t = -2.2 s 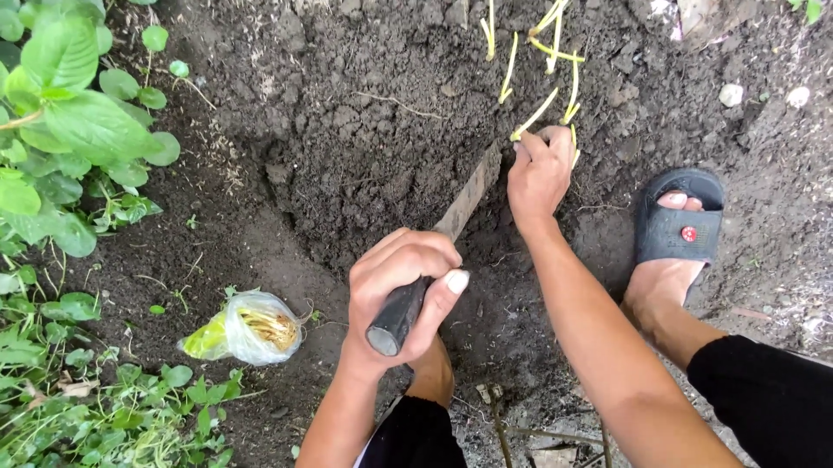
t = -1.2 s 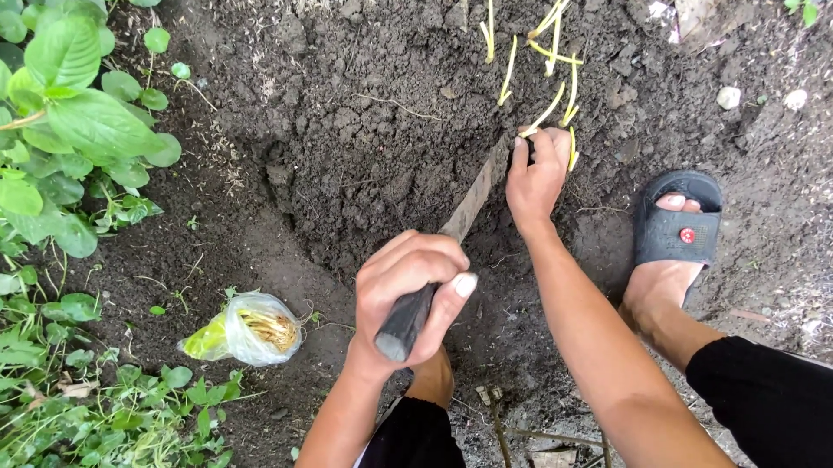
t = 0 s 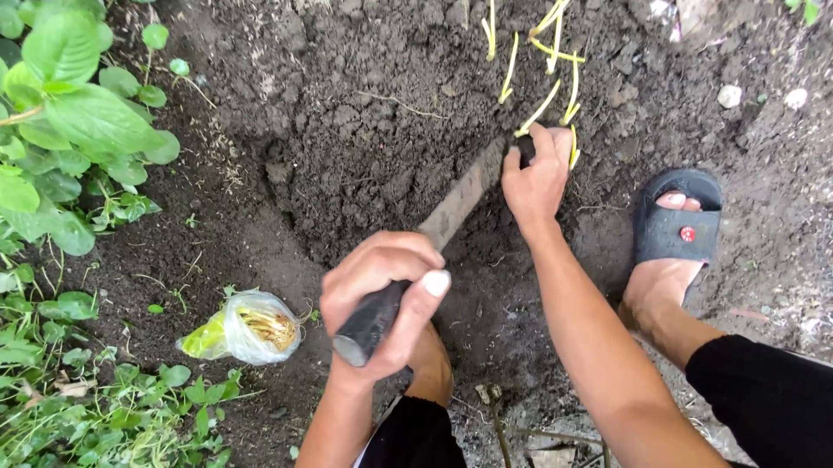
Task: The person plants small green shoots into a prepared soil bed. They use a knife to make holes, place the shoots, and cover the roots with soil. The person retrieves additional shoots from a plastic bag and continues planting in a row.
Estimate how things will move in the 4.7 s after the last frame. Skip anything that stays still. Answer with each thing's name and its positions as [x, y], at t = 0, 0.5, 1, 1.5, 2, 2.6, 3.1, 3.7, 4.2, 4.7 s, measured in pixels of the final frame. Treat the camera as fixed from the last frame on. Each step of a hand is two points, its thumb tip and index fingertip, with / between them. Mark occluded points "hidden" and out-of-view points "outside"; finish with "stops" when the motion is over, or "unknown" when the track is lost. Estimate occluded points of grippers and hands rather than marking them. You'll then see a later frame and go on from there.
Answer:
knife with dark handle: [427, 242] [427, 231] [436, 225] [422, 255] [195, 365] [252, 300] [323, 299] [328, 297] [293, 315] [260, 343]
plastic bag of shoots: [247, 329] [247, 329] [247, 329] [247, 329] [247, 329] [247, 329] [247, 329] [247, 329] [247, 329] [285, 297]
left hand: [429, 270]/[432, 285] [438, 261]/[437, 277] [451, 262]/[452, 275] [430, 286]/[434, 302] [196, 371]/[208, 374] [263, 277]/[269, 289] [391, 328]/[369, 325] [373, 304]/[351, 313] [316, 315]/[313, 320] [259, 333]/[272, 339]
right hand: [515, 144]/[523, 127] [511, 141]/[511, 126] [518, 138]/[520, 132] [521, 147]/[522, 143] [403, 187]/[408, 178] [311, 271]/[321, 265] [315, 309]/[310, 297] [301, 313]/[293, 308] [291, 325]/[301, 312] [296, 311]/[293, 305]

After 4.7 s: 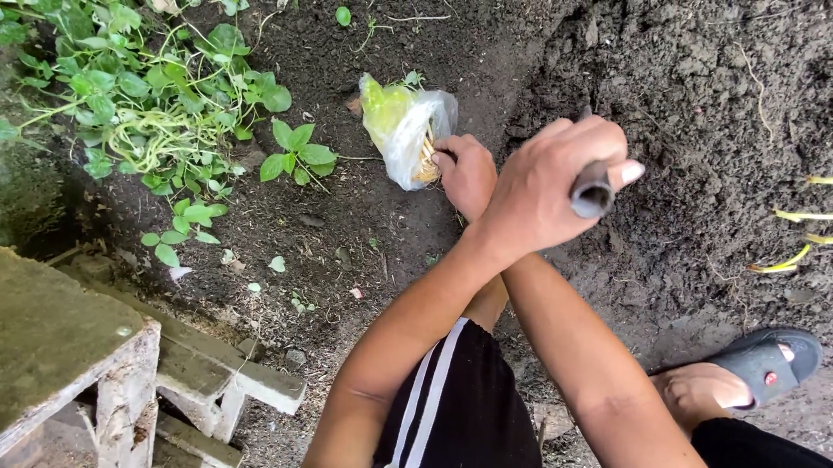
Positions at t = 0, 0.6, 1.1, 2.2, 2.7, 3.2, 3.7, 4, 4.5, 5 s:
knife with dark handle: [590, 175] [597, 188] [598, 190] [602, 192] [602, 191] [603, 192] [600, 190] [604, 194] [626, 199] [719, 194]
plastic bag of shoots: [407, 130] [405, 121] [405, 119] [414, 111] [413, 106] [412, 114] [408, 117] [409, 121] [436, 120] [436, 120]
long pale green shoot: hidden hidden hidden [441, 119] [441, 111] [450, 125] [440, 140] [441, 151] [482, 174] outside
left hand: [636, 171]/[602, 183] [640, 183]/[599, 188] [641, 186]/[600, 191] [643, 187]/[602, 191] [643, 189]/[604, 192] [645, 189]/[607, 191] [644, 187]/[605, 191] [647, 189]/[607, 195] [685, 175]/[633, 186] [786, 173]/[752, 173]
right hand: [436, 155]/[433, 146] [434, 149]/[437, 155] [419, 170]/[431, 159] [439, 146]/[437, 135] [437, 143]/[440, 146] [439, 150]/[437, 153] [438, 171]/[437, 169] [444, 180]/[438, 182] [541, 221]/[528, 229] [787, 293]/[785, 279]

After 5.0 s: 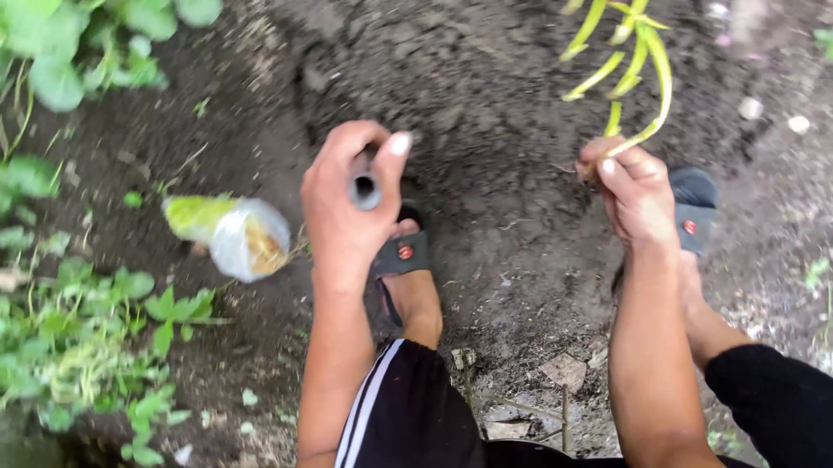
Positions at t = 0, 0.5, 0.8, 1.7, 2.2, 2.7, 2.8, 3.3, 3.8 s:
knife with dark handle: [364, 185] [418, 250] [551, 190] [619, 183] [476, 207] [461, 187] [486, 195] [598, 183] [604, 186]
long pale green shoot: [657, 117] [677, 113] [661, 142] [664, 171] [613, 178] [523, 157] [522, 158] [613, 171] [627, 163]
left hand: [384, 142]/[381, 150] [451, 243]/[439, 251] [579, 211]/[567, 220] [636, 191]/[640, 203] [476, 216]/[456, 235] [476, 193]/[469, 214] [506, 194]/[495, 219] [614, 182]/[596, 210] [607, 186]/[596, 211]
right hand: [593, 160]/[587, 148] [607, 137]/[608, 126] [589, 151]/[597, 142] [600, 164]/[611, 155] [548, 164]/[546, 165] [507, 164]/[497, 147] [518, 165]/[510, 149] [584, 183]/[583, 166] [584, 176]/[587, 161]

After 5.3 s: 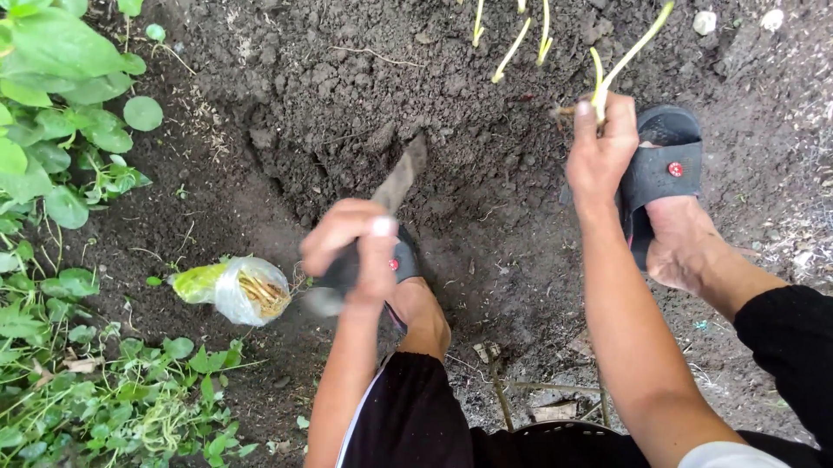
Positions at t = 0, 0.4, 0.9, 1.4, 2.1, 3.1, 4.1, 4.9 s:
knife with dark handle: [371, 221] [487, 228] [335, 275] [464, 231] [489, 207] [493, 225] [381, 248] [366, 256]
long pale green shoot: [616, 68] [610, 75] [515, 85] [589, 109] [611, 118] [586, 54] [446, 105] [500, 89]
shorter pale green shoot: [597, 75] [584, 91] [486, 118] [562, 114] [590, 119] [565, 76] [436, 125] [487, 129]
left hand: [399, 218]/[405, 231] [548, 253]/[524, 270] [374, 310]/[378, 315] [507, 240]/[498, 259] [547, 231]/[529, 250] [529, 250]/[505, 266] [448, 273]/[437, 288] [372, 278]/[381, 295]
right hand: [591, 103]/[589, 101] [586, 109]/[576, 112] [497, 125]/[498, 134] [569, 125]/[560, 132] [581, 137]/[572, 144] [571, 81]/[575, 81] [441, 132]/[441, 140] [475, 151]/[482, 140]

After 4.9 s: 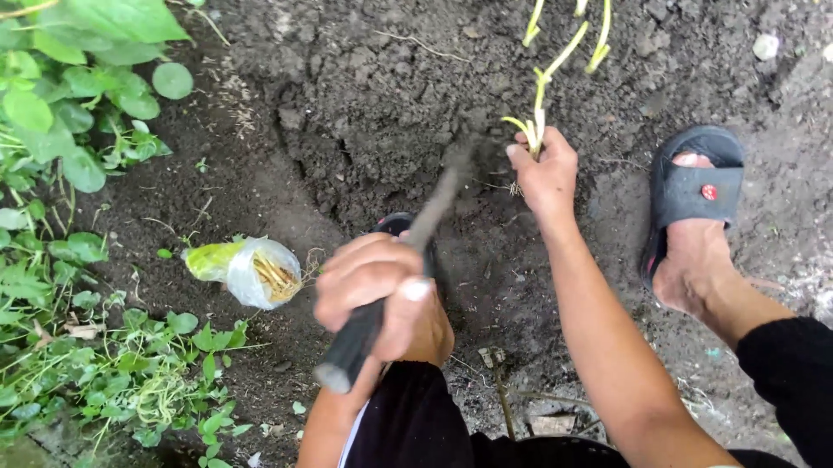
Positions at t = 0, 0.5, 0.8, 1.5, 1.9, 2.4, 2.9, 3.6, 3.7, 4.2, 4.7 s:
knife with dark handle: [406, 254] [428, 250] [391, 264] [378, 261] [402, 238] [410, 233] [545, 208] [533, 211] [532, 209] [511, 215] [508, 214]
long pale green shoot: [541, 88] [528, 126] [523, 115] [468, 123] [512, 120] [638, 125] [669, 111] [613, 99] [607, 102] [631, 69] [599, 67]
shorter pale green shoot: [523, 129] [522, 158] [519, 148] [483, 157] [517, 159] [617, 148] [635, 138] [615, 118] [611, 121] [630, 98] [615, 96]
left hand: [412, 278]/[416, 295] [441, 265]/[443, 281] [399, 287]/[401, 302] [387, 277]/[391, 292] [426, 245]/[427, 270] [432, 224]/[435, 255] [593, 215]/[562, 241] [559, 237]/[540, 254] [557, 231]/[539, 249] [525, 240]/[514, 261] [522, 238]/[513, 257]
right hand: [508, 151]/[516, 140] [519, 151]/[522, 144] [499, 149]/[501, 143] [475, 159]/[482, 146] [506, 149]/[527, 133] [618, 137]/[617, 142] [642, 107]/[653, 104] [592, 144]/[605, 135] [583, 142]/[600, 139] [591, 117]/[608, 109] [588, 113]/[607, 97]

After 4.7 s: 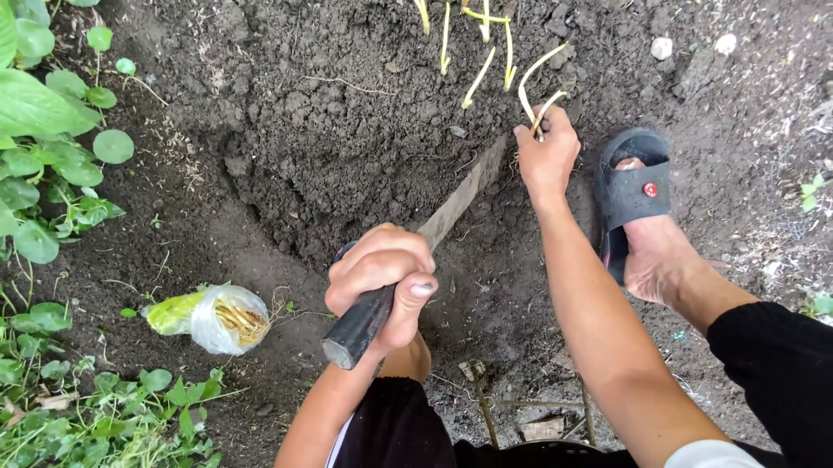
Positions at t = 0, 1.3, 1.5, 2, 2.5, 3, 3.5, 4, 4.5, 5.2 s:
knife with dark handle: [419, 244] [449, 229] [441, 234] [459, 222] [424, 235] [421, 238] [438, 227] [454, 222] [507, 215] [530, 208]
long pale green shoot: [526, 86] [656, 35] [692, 50] [569, 114] [614, 73] [594, 39] [618, 101] [614, 126] [643, 135] [651, 132]
shorter pale green shoot: [547, 109] [604, 27] [593, 44] [551, 45] stops
left hand: [432, 266]/[433, 282] [471, 257]/[458, 265] [459, 255]/[450, 263] [472, 243]/[473, 261] [443, 256]/[436, 263] [437, 257]/[430, 267] [457, 253]/[451, 271] [480, 259]/[469, 273] [553, 244]/[530, 255] [587, 235]/[561, 244]
right hand: [523, 128]/[538, 111] [631, 61]/[639, 34] [633, 67]/[626, 71] [542, 130]/[552, 117] [581, 93]/[585, 86] [620, 59]/[625, 57] [555, 120]/[556, 112] [565, 130]/[565, 122] [586, 126]/[591, 120] [587, 126]/[593, 123]

